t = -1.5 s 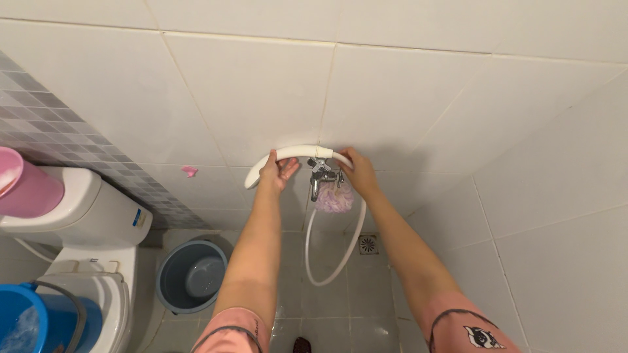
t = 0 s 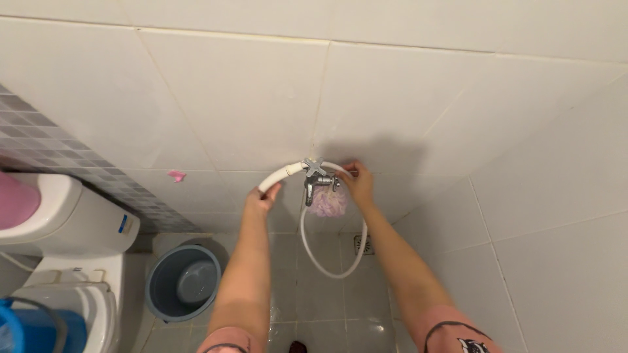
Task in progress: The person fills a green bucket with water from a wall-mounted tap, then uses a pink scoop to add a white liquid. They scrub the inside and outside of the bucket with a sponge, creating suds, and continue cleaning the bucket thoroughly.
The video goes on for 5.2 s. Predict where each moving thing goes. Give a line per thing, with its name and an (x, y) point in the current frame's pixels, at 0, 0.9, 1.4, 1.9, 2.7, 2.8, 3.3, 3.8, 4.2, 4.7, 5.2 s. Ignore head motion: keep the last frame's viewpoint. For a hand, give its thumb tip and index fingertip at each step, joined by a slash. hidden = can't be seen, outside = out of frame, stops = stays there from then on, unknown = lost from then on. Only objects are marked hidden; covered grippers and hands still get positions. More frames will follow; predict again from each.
white handheld shower head with hose: (276, 177) (185, 255) stops
green plastic bucket: hidden hidden hidden hidden (191, 295) (180, 277) (225, 239) (233, 260) (190, 251) (180, 235) (155, 227)
left hand: (256, 183)/(268, 179) (230, 320)/(226, 322) unknown
right hand: (338, 172)/(345, 169) (350, 208)/(359, 174) (355, 231)/(353, 200) (331, 273)/(320, 246) (236, 256)/(245, 237) (246, 235)/(251, 223) (297, 215)/(299, 207) (53, 211)/(45, 200) (58, 217)/(62, 204) (33, 203)/(39, 195) outside

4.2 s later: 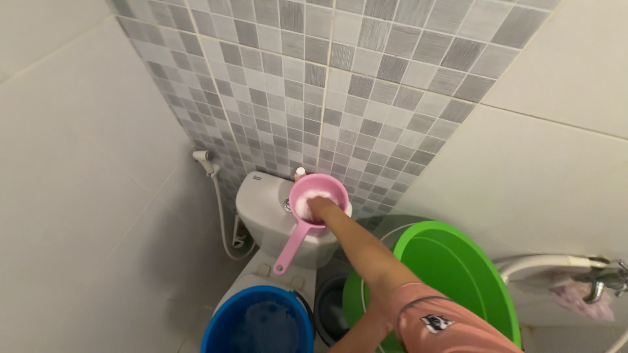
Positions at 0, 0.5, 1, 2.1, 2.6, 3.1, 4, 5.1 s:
green plastic bucket: (437, 286) (433, 269) (420, 257) (589, 306) outside outside outside outside
orange sponge: (344, 221) (324, 192) (304, 164) (528, 340) outside outside outside outside
left hand: (401, 277)/(399, 266) (394, 254)/(398, 248) (379, 235)/(383, 233) (497, 278)/(520, 252) (588, 345)/(620, 324) outside (576, 329)/(599, 309) outside
right hand: (311, 217)/(309, 208) (314, 204)/(313, 199) (302, 181)/(297, 171) (436, 266)/(428, 255) outside outside outside outside

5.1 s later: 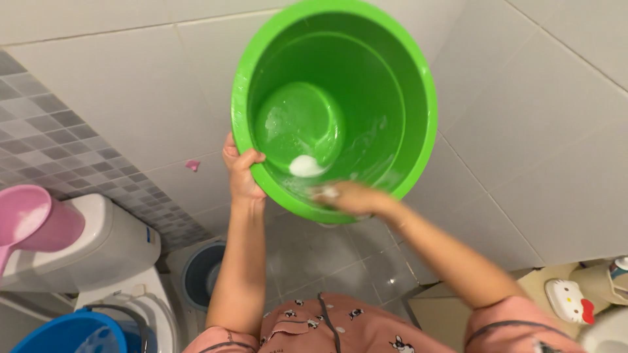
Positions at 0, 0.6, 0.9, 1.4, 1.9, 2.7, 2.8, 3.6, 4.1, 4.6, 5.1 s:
green plastic bucket: (334, 112) (344, 117) (338, 109) (348, 120) (351, 124) (346, 123) (348, 124) (348, 122) (343, 100) (345, 112) (348, 118)
orange sponge: (327, 194) (301, 182) (306, 185) (273, 106) (319, 50) (346, 36) (350, 39) (293, 179) (302, 185) (253, 72) (253, 92)
left hand: (261, 154)/(254, 131) (268, 150)/(266, 128) (260, 144)/(257, 130) (236, 118)/(265, 107) (274, 132)/(272, 107) (265, 131)/(263, 106) (265, 130)/(264, 105) (265, 122)/(265, 107) (239, 112)/(262, 102) (237, 111)/(258, 101) (267, 121)/(262, 96)
right hand: (316, 195)/(311, 186) (302, 182)/(297, 174) (296, 178)/(290, 170) (266, 114)/(250, 87) (299, 64)/(287, 35) (328, 39)/(332, 9) (335, 38)/(342, 4) (279, 190)/(279, 164) (304, 196)/(299, 173) (245, 88)/(233, 58) (251, 85)/(250, 76)

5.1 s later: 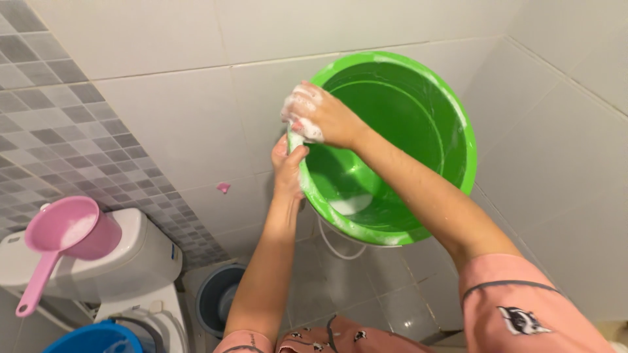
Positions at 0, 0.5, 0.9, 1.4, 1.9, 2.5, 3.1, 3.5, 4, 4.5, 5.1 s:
green plastic bucket: (382, 148) (385, 149) (371, 134) (380, 127) (369, 125) (375, 142) (369, 131) (365, 118) (353, 129) (349, 128) (338, 128)
pink water scoop: (71, 229) (71, 229) (71, 229) (71, 229) (71, 229) (71, 229) (71, 229) (71, 229) (76, 228) (81, 184) (280, 55)
orange sponge: (299, 122) (366, 75) (443, 101) (365, 192) (406, 185) (348, 212) (366, 211) (387, 199) (388, 214) (388, 218) (375, 211)
left hand: (308, 147)/(305, 124) (312, 150)/(311, 129) (298, 145)/(295, 130) (310, 137)/(307, 125) (296, 138)/(293, 124) (305, 146)/(305, 134) (289, 141)/(289, 126) (241, 143)/(232, 139) (79, 268)/(69, 274) (71, 231)/(65, 237) (214, 97)/(205, 100)
right hand: (298, 115)/(297, 107) (368, 78)/(366, 53) (439, 109)/(448, 89) (354, 187)/(359, 189) (393, 188)/(408, 188) (354, 218)/(347, 213) (364, 225)/(362, 209) (392, 191)/(387, 188) (390, 204)/(381, 199) (387, 209)/(376, 201) (376, 202)/(371, 199)

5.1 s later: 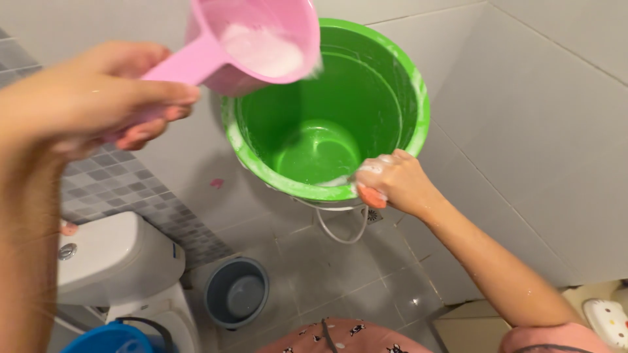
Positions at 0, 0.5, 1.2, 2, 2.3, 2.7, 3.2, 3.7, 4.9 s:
green plastic bucket: (326, 114) (329, 112) (331, 115) (338, 126) (337, 124) (343, 122) (349, 120) (355, 123) (371, 164)
pink water scoop: (253, 44) (284, 54) (297, 36) (297, 48) (280, 59) (94, 96) (92, 224) (85, 229) (79, 234)
orange sponge: (371, 195) (370, 191) (373, 209) (373, 226) (371, 227) (374, 224) (379, 225) (388, 231) (327, 186)
left hand: (189, 96)/(181, 100) (257, 101)/(248, 97) (253, 52)/(234, 71) (251, 57)/(233, 73) (163, 47)/(174, 49) (31, 155)/(28, 167) (102, 264)/(95, 262) (117, 239)/(78, 254) (305, 189)/(301, 171)
right hand: (371, 186)/(366, 183) (372, 181)/(363, 178) (370, 197)/(359, 192) (368, 208)/(360, 205) (369, 210)/(356, 204) (368, 208)/(355, 202) (371, 209)/(362, 205) (382, 214)/(371, 209) (313, 189)/(321, 174)

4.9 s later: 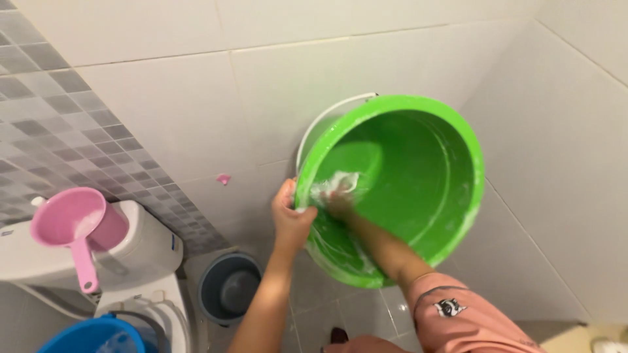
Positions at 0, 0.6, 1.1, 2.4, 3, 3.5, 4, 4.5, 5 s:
green plastic bucket: (389, 189) (381, 177) (382, 192) (382, 187) (382, 165) (386, 179) (372, 169) (378, 156) (383, 172)
orange sponge: (335, 196) (360, 174) hidden hidden (309, 135) (342, 128) (400, 201) (390, 189) (336, 165)
left hand: (314, 205)/(313, 186) (302, 192)/(300, 166) (311, 198)/(311, 182) (301, 186)/(301, 166) (281, 140)/(294, 140) (306, 137)/(313, 141) (294, 150)/(293, 134) (297, 144)/(294, 127) (302, 156)/(303, 140)
right hand: (319, 197)/(329, 183) (361, 187)/(361, 170) (292, 194)/(287, 186) (301, 157)/(298, 165) (321, 138)/(318, 117) (342, 121)/(359, 103) (400, 225)/(391, 208) (382, 212)/(370, 192) (334, 175)/(341, 166)

